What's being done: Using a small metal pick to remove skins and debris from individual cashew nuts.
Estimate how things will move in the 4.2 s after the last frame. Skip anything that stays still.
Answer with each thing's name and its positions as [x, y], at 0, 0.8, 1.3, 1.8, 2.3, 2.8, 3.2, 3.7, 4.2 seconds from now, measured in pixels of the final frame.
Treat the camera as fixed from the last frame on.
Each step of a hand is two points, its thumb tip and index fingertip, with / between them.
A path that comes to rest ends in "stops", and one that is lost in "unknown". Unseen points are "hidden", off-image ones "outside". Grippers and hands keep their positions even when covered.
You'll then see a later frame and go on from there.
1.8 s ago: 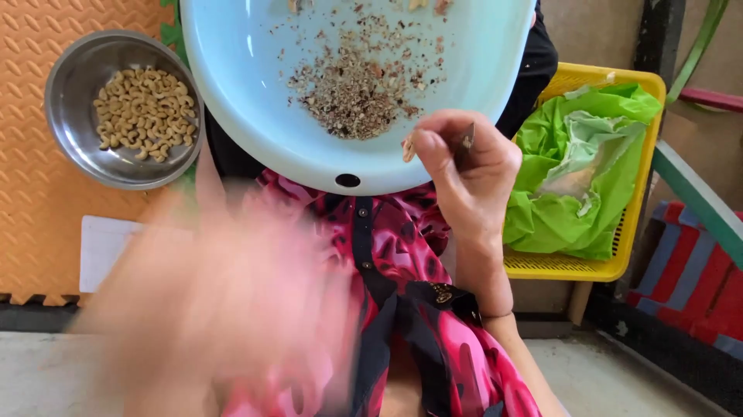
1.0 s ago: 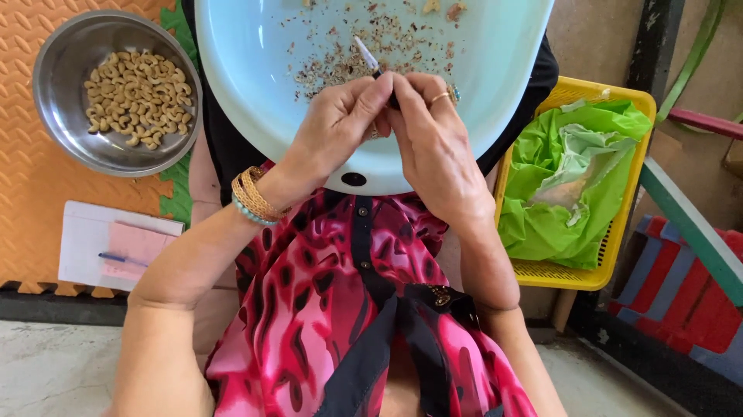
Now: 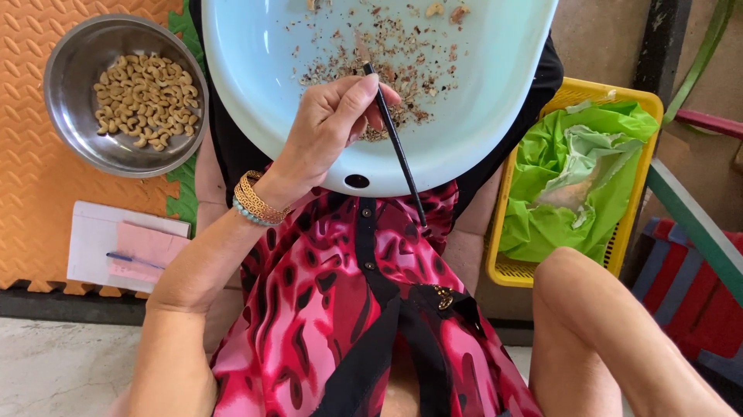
black-handled metal pick: [394, 137] [390, 135] [393, 127] [401, 128] [443, 67] [452, 105] [455, 117] [424, 118] [445, 148]
cashew nut: hidden hidden hidden hidden [384, 106] [403, 109] [401, 109] [382, 100] [382, 100]
left hand: [372, 81]/[398, 107] [372, 84]/[399, 107] [370, 80]/[397, 102] [377, 80]/[406, 103] [386, 110]/[416, 67] [397, 124]/[413, 74] [393, 111]/[406, 89] [377, 97]/[382, 71] [383, 122]/[391, 76]
right hand: [591, 357]/[614, 372] [619, 281]/[632, 278] unknown

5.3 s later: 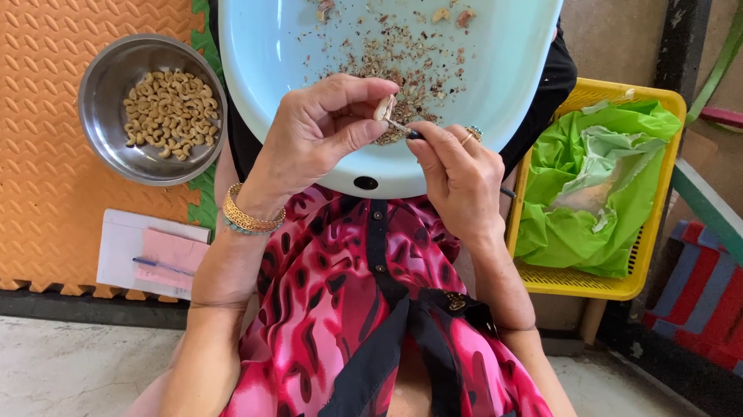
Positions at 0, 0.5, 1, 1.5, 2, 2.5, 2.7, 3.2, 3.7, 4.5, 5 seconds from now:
black-handled metal pick: [447, 154] [450, 149] [457, 140] [445, 148] [444, 144] [445, 149] [446, 149] [448, 141] [445, 151] stops
cashew nut: [383, 110] [380, 111] [378, 121] [376, 115] [380, 120] [379, 118] [381, 117] [388, 126] [382, 121] stops
left hand: [382, 126]/[394, 87] [380, 128]/[390, 92] [376, 132]/[388, 100] [383, 132]/[381, 97] [386, 137]/[379, 111] [380, 132]/[385, 101] [384, 133]/[382, 105] [389, 143]/[385, 116] [387, 138]/[381, 109] [386, 139]/[384, 107] [383, 136]/[389, 101]
right hand: [416, 141]/[413, 125] [412, 132]/[416, 115] [417, 120]/[427, 103] [411, 129]/[413, 113] [412, 124]/[418, 107] [412, 132]/[414, 115] [412, 131]/[414, 114] [415, 123]/[421, 108] [412, 133]/[415, 116] [416, 128]/[418, 114] [415, 133]/[410, 125]

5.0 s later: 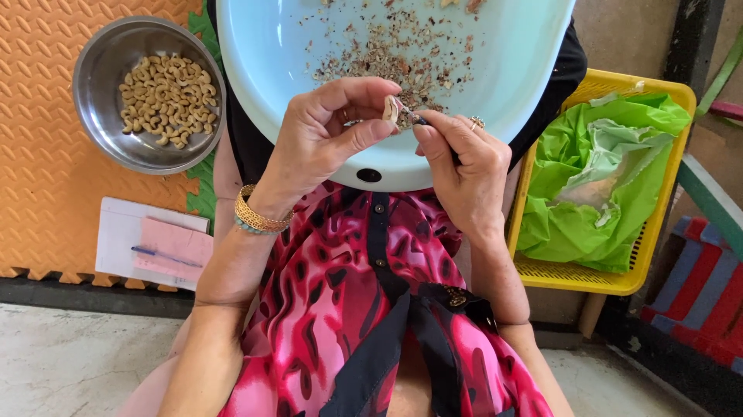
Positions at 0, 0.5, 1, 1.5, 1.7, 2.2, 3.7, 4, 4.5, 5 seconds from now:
left hand: [389, 128]/[395, 91] [386, 123]/[394, 87] [385, 126]/[394, 89] [389, 137]/[392, 113] [389, 131]/[392, 111] [385, 125]/[388, 105] [386, 116]/[392, 89] stops

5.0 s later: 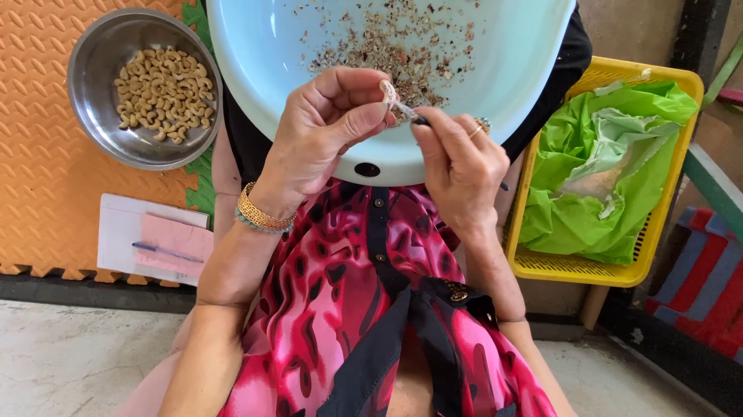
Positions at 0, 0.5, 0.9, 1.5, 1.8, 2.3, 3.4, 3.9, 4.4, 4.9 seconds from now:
left hand: [383, 114]/[384, 82] [386, 116]/[382, 86] [389, 121]/[389, 89] [389, 124]/[392, 99] [388, 119]/[392, 91] [388, 118]/[390, 90] [385, 116]/[388, 93] [387, 116]/[392, 90] [390, 118]/[376, 85] [385, 114]/[365, 93]

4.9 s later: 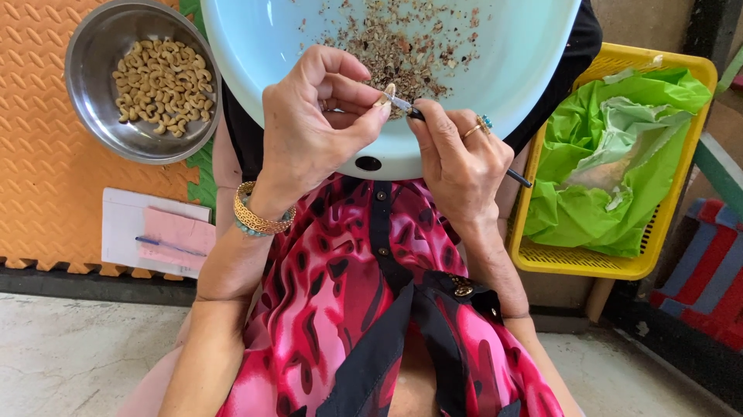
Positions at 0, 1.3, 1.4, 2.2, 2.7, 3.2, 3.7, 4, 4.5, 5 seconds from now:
left hand: [386, 105]/[365, 82] [382, 111]/[369, 80] [382, 113]/[368, 83] [390, 113]/[376, 90] [387, 109]/[369, 90] [387, 113]/[369, 93] [384, 106]/[365, 90] [383, 108]/[363, 88] [380, 107]/[352, 84] [380, 101]/[386, 71]

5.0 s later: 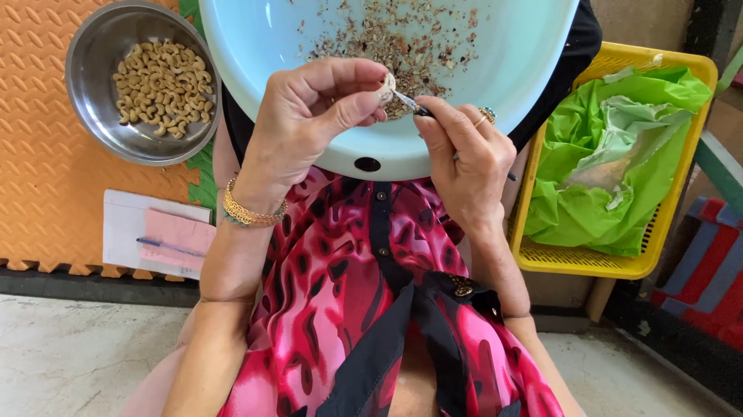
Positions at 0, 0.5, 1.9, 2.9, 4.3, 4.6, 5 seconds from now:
cashew nut: [387, 87] [388, 90] [389, 101] [393, 98] [407, 118] [399, 109] [401, 111]
left hand: [379, 103]/[385, 72] [385, 107]/[386, 80] [387, 116]/[384, 96] [388, 112]/[390, 93] [400, 125]/[400, 111] [391, 117]/[397, 97] [395, 123]/[403, 98]

